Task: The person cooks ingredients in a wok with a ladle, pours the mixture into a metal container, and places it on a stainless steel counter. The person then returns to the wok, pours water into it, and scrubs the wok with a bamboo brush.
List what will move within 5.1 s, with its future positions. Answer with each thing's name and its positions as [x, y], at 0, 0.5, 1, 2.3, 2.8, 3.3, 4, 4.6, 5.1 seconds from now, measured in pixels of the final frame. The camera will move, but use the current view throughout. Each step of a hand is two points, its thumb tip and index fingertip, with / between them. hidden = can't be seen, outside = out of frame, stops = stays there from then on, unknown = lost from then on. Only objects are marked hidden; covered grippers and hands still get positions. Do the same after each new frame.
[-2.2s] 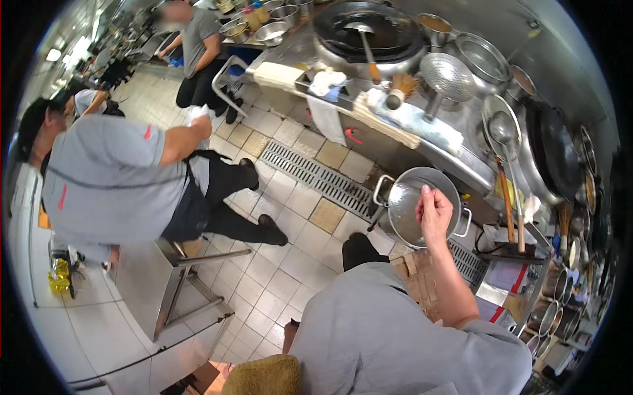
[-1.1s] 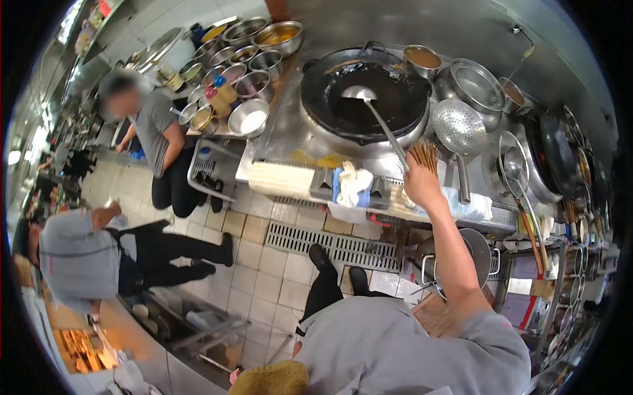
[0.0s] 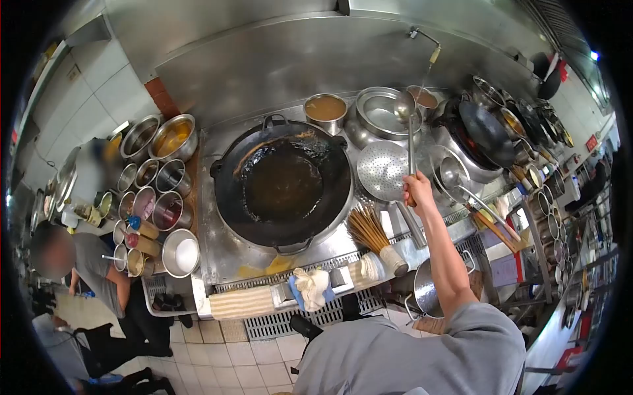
steel ladle with wooden handle: [410, 140] [386, 93] [380, 112] [381, 202] [423, 150] [415, 160] [418, 146] [404, 161] [349, 208]
left hand: [296, 372]/[297, 373] [298, 374]/[299, 375] [307, 389]/[308, 390] [351, 314]/[348, 307] [360, 292]/[360, 283] [359, 288]/[356, 281] [358, 291]/[356, 285] [361, 292]/[358, 287] [310, 334]/[311, 332]
right hand: [404, 176]/[407, 176] [391, 125]/[393, 127] [379, 122]/[382, 124] [445, 261]/[426, 246] [433, 192]/[430, 183] [453, 201]/[437, 194] [431, 193]/[428, 182] [451, 206]/[433, 198] [400, 260]/[393, 241]

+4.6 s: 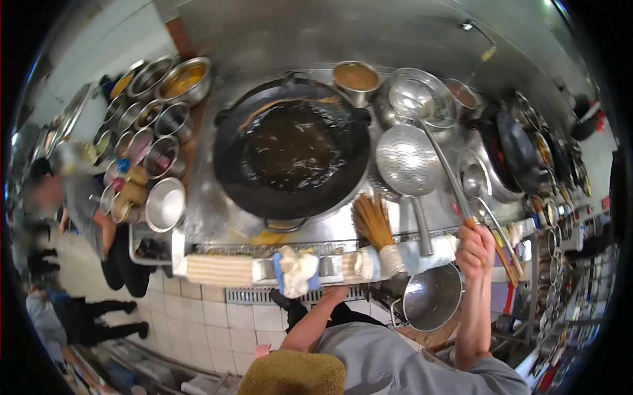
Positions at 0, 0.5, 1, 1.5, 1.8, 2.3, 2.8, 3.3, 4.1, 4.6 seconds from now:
steel ladle with wooden handle: [439, 156] [362, 193] [249, 223] [246, 220] [242, 223] [257, 231] [255, 237] [256, 245] [268, 251] [284, 243]
bamboo wok brush: [380, 235] [380, 235] [380, 235] [386, 231] [377, 185] [295, 154] [296, 154] [304, 157] [296, 168] [300, 170]
left hand: [349, 284]/[348, 277] [284, 319]/[286, 316] [256, 259]/[275, 256] [254, 259]/[263, 255] [248, 263]/[259, 260] [250, 263]/[264, 259] [256, 261]/[265, 261] [258, 270]/[267, 271] [267, 271]/[278, 273] [264, 272]/[289, 268]
right hand: [477, 224]/[459, 209] [404, 272]/[401, 247] [309, 275]/[304, 260] [394, 262]/[395, 255] [384, 256]/[398, 224] [324, 174]/[314, 163] [317, 181]/[306, 166] [328, 187]/[318, 168] [329, 198]/[318, 180] [334, 193]/[328, 185]

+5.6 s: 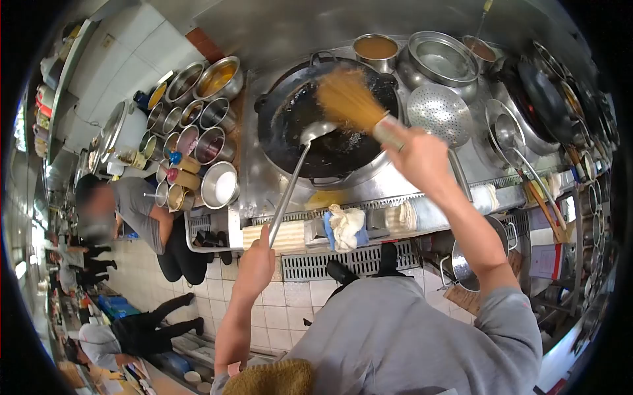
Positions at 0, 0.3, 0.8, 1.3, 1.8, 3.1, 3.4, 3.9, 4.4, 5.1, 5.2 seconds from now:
steel ladle with wooden handle: [294, 180] [292, 182] [298, 177] [412, 150] [434, 163] stops
bamboo wok brush: [362, 109] [379, 120] [377, 128] [472, 162] [441, 124] [281, 118] [293, 96] [277, 123] [294, 86] [299, 134] [304, 103]
left hand: [273, 251]/[268, 230] [265, 250]/[262, 240] [277, 259]/[272, 260] [373, 227]/[369, 213] [424, 243]/[416, 214] [337, 182]/[334, 181] [328, 182]/[324, 183] [321, 183]/[316, 185] stops
right hand: [389, 148]/[386, 129] [393, 150]/[393, 135] [409, 143]/[405, 136] [477, 201]/[474, 191] [446, 187]/[458, 166] [297, 130]/[303, 120] [300, 119]/[307, 110] [293, 136]/[298, 123] [298, 111]/[305, 103] [316, 148]/[316, 137] [314, 122]/[318, 114]

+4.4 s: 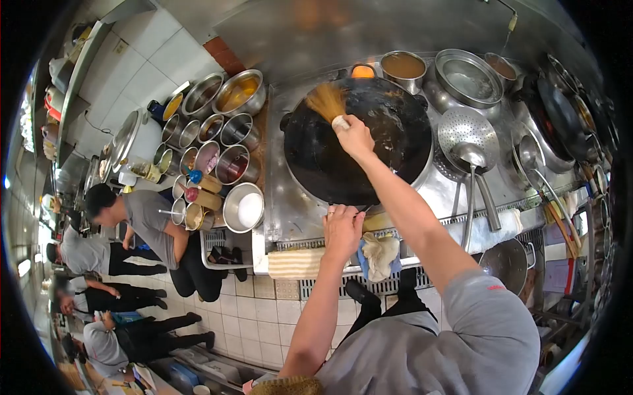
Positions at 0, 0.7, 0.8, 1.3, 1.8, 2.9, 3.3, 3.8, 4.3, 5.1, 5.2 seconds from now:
bamboo wok brush: [331, 108] [338, 162] [341, 128] [321, 122] [329, 165] [319, 124] [320, 138] [357, 104] [374, 92] [376, 143] [402, 126]
crumpled white cloth: [380, 254] [380, 254] [380, 254] [380, 254] [380, 254] [380, 254] [380, 254] [381, 247] [374, 256] [342, 224] [345, 220]
left hand: [362, 216]/[357, 214] [362, 214]/[356, 214] [362, 215]/[356, 215] [363, 215]/[357, 214] [362, 215]/[356, 215] [365, 214]/[359, 213] [362, 221]/[358, 214] [396, 264]/[383, 240] [372, 255]/[370, 241] [324, 212]/[343, 212] [326, 208]/[345, 210]
right hand: [336, 135]/[342, 127] [357, 176]/[356, 165] [353, 148]/[356, 139] [336, 147]/[341, 135] [353, 183]/[351, 168] [336, 146]/[342, 136] [340, 157]/[342, 147] [370, 124]/[373, 122] [388, 113]/[390, 114] [398, 164]/[396, 157] [419, 149]/[417, 144]

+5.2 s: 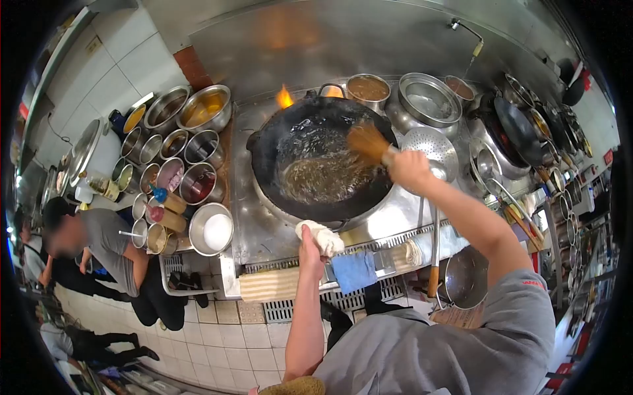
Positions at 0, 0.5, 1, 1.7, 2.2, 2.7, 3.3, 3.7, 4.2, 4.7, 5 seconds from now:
steel ladle with wooden handle: [436, 215] [436, 215] [436, 215] [436, 215] [436, 215] [436, 215] [436, 215] [439, 202] [451, 128] [442, 173] [447, 198]
bamboo wok brush: [373, 145] [378, 139] [370, 120] [386, 137] [377, 215] [368, 171] [417, 202] [418, 219] stops
large black wok: [323, 158] [324, 159] [324, 159] [324, 165] [329, 161] [358, 144] [319, 177] [330, 162] stops
crumpled white cloth: [321, 237] [324, 231] [324, 230] [324, 238] [302, 241] [351, 240] [303, 255] [319, 237] [318, 233] [317, 234] [311, 264]
left hand: [303, 226]/[321, 227] [321, 215]/[323, 218] [324, 222]/[319, 219] [325, 228]/[315, 221] [307, 233]/[300, 221] [357, 239]/[342, 224] [305, 245]/[295, 236] [318, 228]/[312, 223] [318, 224]/[310, 218] [316, 223]/[309, 222] [310, 252]/[305, 247]
right hand: [391, 166]/[389, 161] [393, 160]/[391, 157] [388, 142]/[388, 139] [411, 173]/[414, 160] [413, 264]/[415, 246] [403, 209]/[404, 195] [441, 229]/[446, 217] [437, 261]/[437, 262] [463, 147]/[462, 149] [483, 228]/[464, 216] [471, 270]/[465, 247]

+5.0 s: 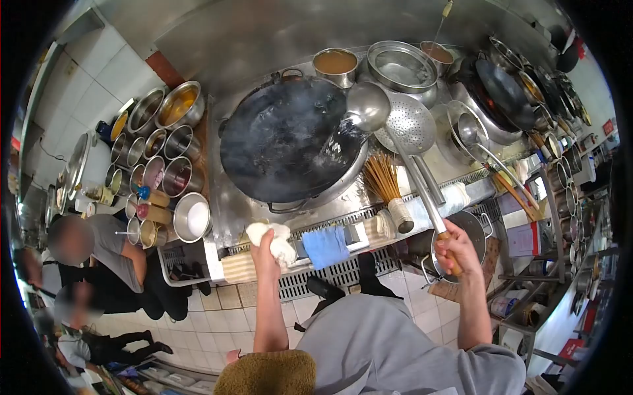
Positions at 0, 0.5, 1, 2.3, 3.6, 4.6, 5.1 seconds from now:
bamboo wok brush: [389, 189] [389, 189] [372, 153] [301, 100] [311, 144] [361, 152] [320, 184]
large black wok: [290, 139] [290, 139] [290, 139] [289, 139] [291, 138] [285, 144] [295, 120]
crumpled white cloth: [274, 242] [273, 256] [258, 259] [284, 211] [285, 209] [286, 222] [288, 210]
left hand: [270, 230]/[268, 226] [273, 249]/[270, 243] [256, 252]/[255, 246] [281, 199]/[281, 200] [279, 195]/[285, 198] [287, 212]/[283, 204] [290, 207]/[275, 197]
right hand: [439, 244]/[433, 218] [415, 222]/[427, 205] [395, 207]/[399, 188] [314, 122]/[314, 120] [326, 160]/[325, 153] [393, 167]/[390, 153] [357, 216]/[360, 195]

